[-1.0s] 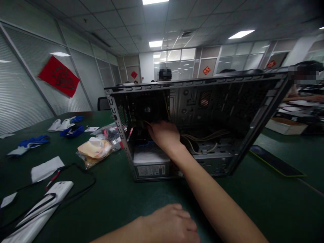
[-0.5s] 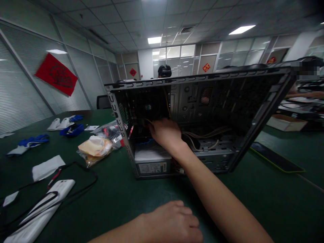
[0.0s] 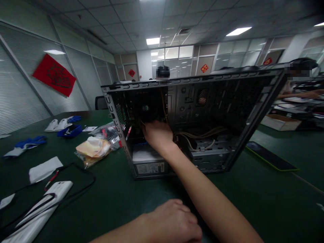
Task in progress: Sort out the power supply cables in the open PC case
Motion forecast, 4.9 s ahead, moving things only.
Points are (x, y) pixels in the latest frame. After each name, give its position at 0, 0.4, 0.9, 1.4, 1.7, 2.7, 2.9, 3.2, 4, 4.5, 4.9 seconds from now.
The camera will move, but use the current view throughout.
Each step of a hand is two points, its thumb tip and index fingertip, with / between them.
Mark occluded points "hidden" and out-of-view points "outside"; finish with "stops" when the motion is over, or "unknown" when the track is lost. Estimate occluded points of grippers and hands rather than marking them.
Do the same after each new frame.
multicolored power cable bundle with white 24-pin connector: (143, 124) (144, 123) (144, 124) (148, 135) (148, 135) (175, 212) (177, 198) (181, 206) (180, 212) (184, 173) (181, 176)
left hand: outside/(191, 241) outside/(190, 241) (199, 235)/(196, 235) (167, 179)/(174, 161) (145, 153)/(158, 146) (179, 185)/(180, 186) (173, 174)/(176, 174) (182, 207)/(182, 184) (188, 207)/(190, 201) (175, 180)/(184, 189) (173, 178)/(176, 195)
right hand: (145, 126)/(149, 130) (145, 125)/(149, 129) (145, 126)/(149, 129) (157, 151)/(166, 155) (162, 235)/(171, 229) (176, 206)/(170, 192) (181, 186)/(179, 190) (182, 188)/(176, 195) (171, 224)/(167, 187) (188, 161)/(177, 177) (185, 165)/(177, 182)

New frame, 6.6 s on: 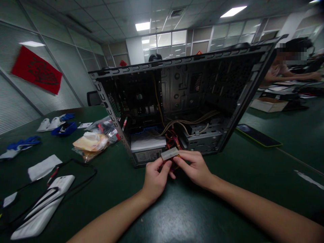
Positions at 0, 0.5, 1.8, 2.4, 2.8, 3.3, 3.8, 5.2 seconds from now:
multicolored power cable bundle with white 24-pin connector: (172, 159) (170, 158) (168, 159) (167, 159) (168, 158) (168, 158) (166, 159) (165, 157)
right hand: (174, 161)/(173, 167) (173, 164)/(169, 164) (174, 161)/(173, 164) (174, 160)/(173, 162) (174, 162)/(173, 163) (174, 161)/(173, 161) (175, 160)/(172, 162) (175, 160)/(170, 160)

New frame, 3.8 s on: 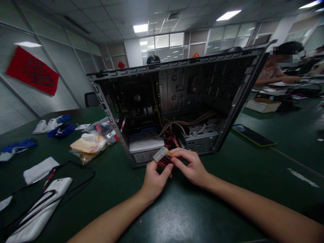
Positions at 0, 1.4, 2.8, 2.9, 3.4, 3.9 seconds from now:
multicolored power cable bundle with white 24-pin connector: (164, 159) (163, 157) (164, 157) (164, 157) (164, 160) (165, 166)
left hand: (171, 163)/(171, 164) (170, 161)/(171, 169) (170, 160)/(171, 164) (170, 160)/(171, 163) (171, 164)/(170, 162) (170, 170)/(171, 171)
right hand: (173, 159)/(170, 162) (173, 160)/(168, 159) (172, 157)/(168, 160) (172, 158)/(168, 159) (175, 163)/(170, 162) (173, 174)/(165, 169)

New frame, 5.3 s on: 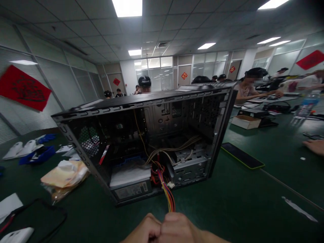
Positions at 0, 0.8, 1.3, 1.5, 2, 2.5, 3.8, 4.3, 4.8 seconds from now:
multicolored power cable bundle with white 24-pin connector: (170, 199) (124, 153) (124, 140) (124, 141) (125, 140) (122, 141) (158, 200) (130, 203) (171, 194)
left hand: outside (174, 228)/outside (174, 232)/outside (176, 235)/outside (176, 237)/(182, 242) (172, 242)/outside unknown
right hand: outside (126, 164)/(129, 161) (122, 146)/(130, 144) (123, 146)/(129, 144) (124, 146)/(131, 144) (121, 145)/(127, 145) (162, 214)/(165, 212) (163, 232)/(159, 206) (163, 211)/(148, 209)

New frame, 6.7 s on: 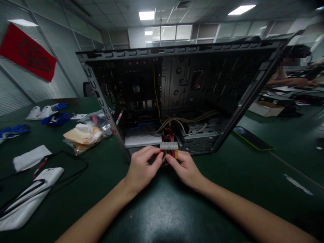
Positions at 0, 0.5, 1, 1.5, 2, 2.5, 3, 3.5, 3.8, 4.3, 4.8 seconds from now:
multicolored power cable bundle with white 24-pin connector: (170, 152) (170, 152) (169, 153) (169, 152) (168, 153) (166, 154) (165, 153) (164, 154) (164, 155) (164, 156) (162, 157)
left hand: (161, 154)/(163, 155) (163, 156)/(164, 160) (163, 156)/(164, 161) (164, 156)/(166, 158) (165, 156)/(168, 153) (165, 155)/(168, 151) (166, 156)/(166, 154) (163, 156)/(164, 156) (164, 155)/(166, 155) (166, 157)/(166, 155) (162, 157)/(163, 156)
right hand: (166, 156)/(164, 164) (166, 157)/(163, 163) (167, 158)/(165, 166) (167, 157)/(167, 166) (167, 157)/(167, 166) (168, 157)/(170, 164) (167, 156)/(167, 162) (166, 156)/(167, 164) (167, 155)/(166, 163) (167, 156)/(171, 168) (167, 162)/(166, 166)

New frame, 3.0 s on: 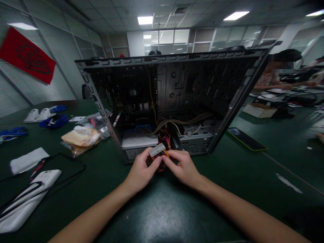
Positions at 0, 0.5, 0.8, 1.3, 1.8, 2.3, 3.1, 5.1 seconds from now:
multicolored power cable bundle with white 24-pin connector: (161, 155) (160, 156) (160, 156) (160, 157) (158, 158) (161, 164) (132, 114) (130, 112)
left hand: (162, 158)/(162, 155) (159, 157)/(160, 158) (160, 157)/(162, 156) (162, 158)/(162, 156) (158, 159)/(159, 157) (159, 164)/(160, 160) (167, 178)/(170, 183) unknown
right hand: (163, 157)/(163, 163) (161, 157)/(163, 165) (162, 156)/(162, 164) (163, 157)/(167, 169) (162, 163)/(162, 167) (160, 173)/(166, 174) (130, 119)/(137, 123) (129, 112)/(135, 114)

